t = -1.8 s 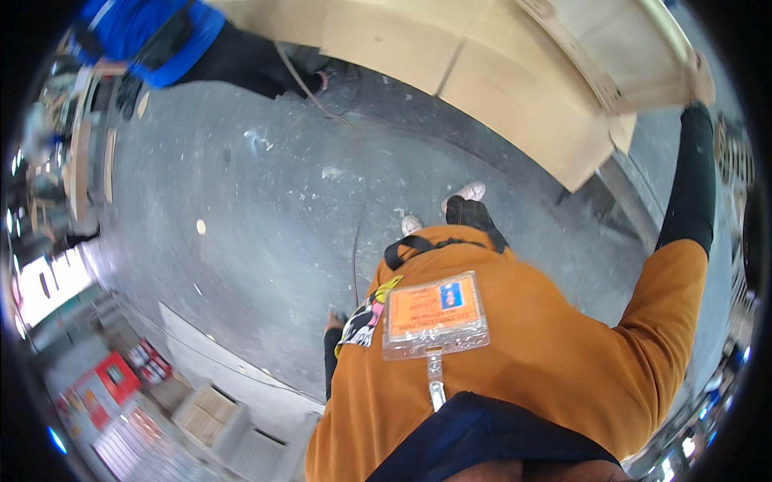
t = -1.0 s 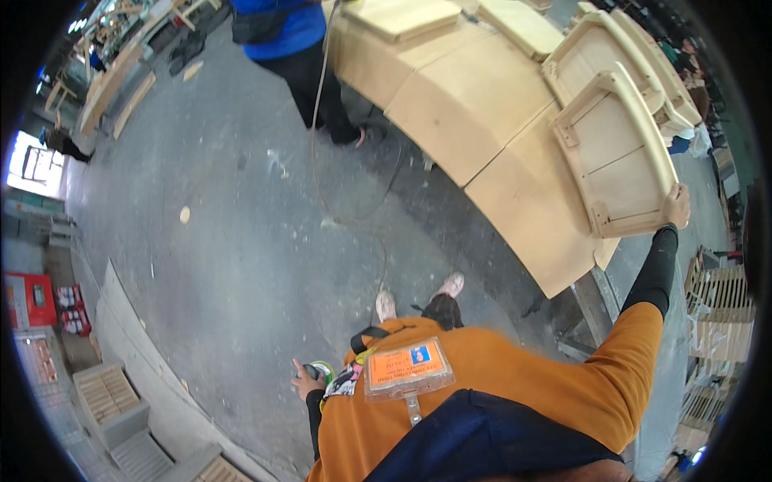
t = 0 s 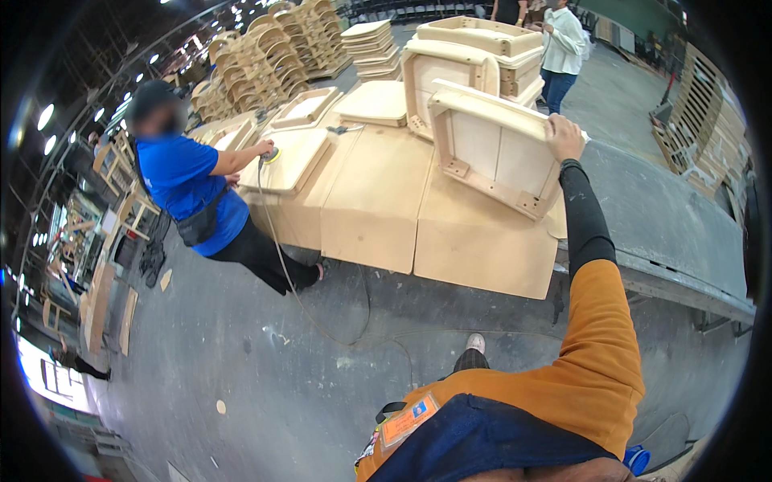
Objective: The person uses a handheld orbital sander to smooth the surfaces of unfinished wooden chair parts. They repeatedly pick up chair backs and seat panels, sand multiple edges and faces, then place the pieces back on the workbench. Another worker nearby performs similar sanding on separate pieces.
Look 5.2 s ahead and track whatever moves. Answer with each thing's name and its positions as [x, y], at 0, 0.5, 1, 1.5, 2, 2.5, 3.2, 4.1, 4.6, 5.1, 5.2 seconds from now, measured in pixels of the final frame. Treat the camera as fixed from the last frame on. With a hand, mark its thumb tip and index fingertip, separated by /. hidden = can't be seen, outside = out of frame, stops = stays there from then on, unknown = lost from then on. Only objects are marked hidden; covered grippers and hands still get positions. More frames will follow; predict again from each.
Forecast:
wooden chair seat: [497, 149] [509, 141] [518, 143] [495, 134] [498, 137] [495, 140] [493, 131] [495, 138] [486, 161] [471, 122] [465, 116]
green orbital sander: hidden hidden [407, 284] [400, 216] [388, 191] [406, 182] [401, 178] stops
right hand: [548, 122]/[551, 121] [545, 125]/[548, 125] [530, 132]/[534, 130] [539, 121]/[544, 122] [555, 129]/[562, 131] [559, 127]/[565, 130] [551, 123]/[557, 125] [538, 152]/[546, 140] [562, 176]/[562, 165] [516, 112]/[516, 105] [502, 100]/[500, 90]

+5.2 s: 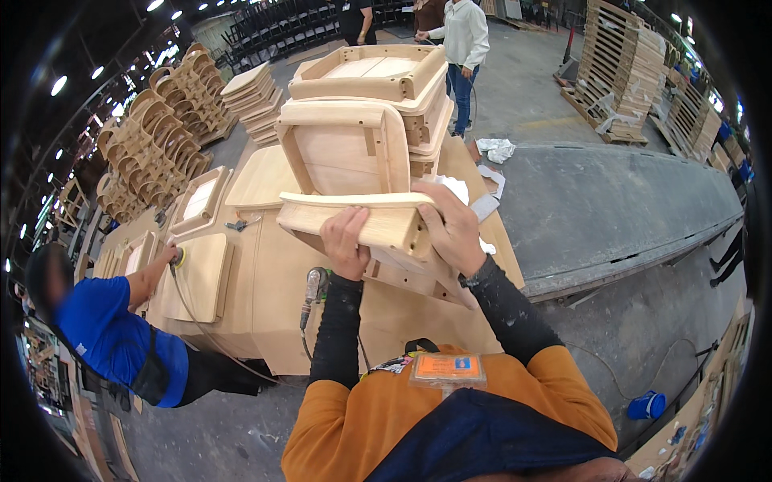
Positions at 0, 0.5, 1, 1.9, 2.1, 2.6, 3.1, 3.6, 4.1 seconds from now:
wooden chair seat: [376, 239] [346, 217] [328, 219] [327, 221] [326, 211] [318, 211] [342, 202] [376, 190] [344, 217]
green orbital sander: [317, 284] [317, 284] [317, 284] [317, 284] [317, 284] [326, 283] [363, 296] [423, 307] hidden
left hand: [361, 231]/[365, 209] [282, 195]/[256, 175] [384, 262]/[346, 244] [383, 286]/[381, 266] [390, 282]/[391, 261] [333, 286]/[315, 264] [367, 307]/[357, 280] [452, 298]/[455, 282] [365, 281]/[347, 266]
right hand: [423, 205]/[418, 188] [291, 133]/[290, 132] [267, 134]/[263, 134] [275, 129]/[271, 130] [281, 125]/[279, 124] [284, 124]/[281, 122] [301, 120]/[295, 119] [331, 128]/[323, 125] [299, 180]/[290, 169]

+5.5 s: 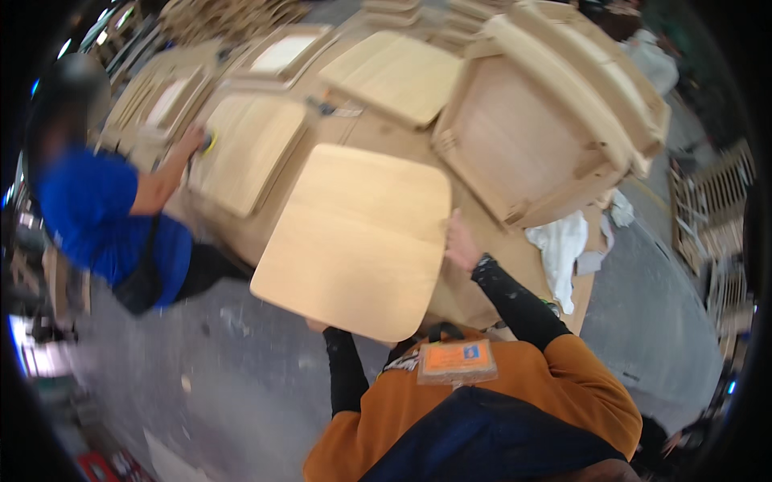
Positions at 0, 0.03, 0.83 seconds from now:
wooden chair seat: [356, 239] [354, 234] [358, 185]
left hand: [306, 302]/[313, 292] [305, 294]/[313, 284] [329, 221]/[307, 214]
right hand: [457, 212]/[433, 220] [453, 210]/[431, 215] [465, 306]/[461, 301]

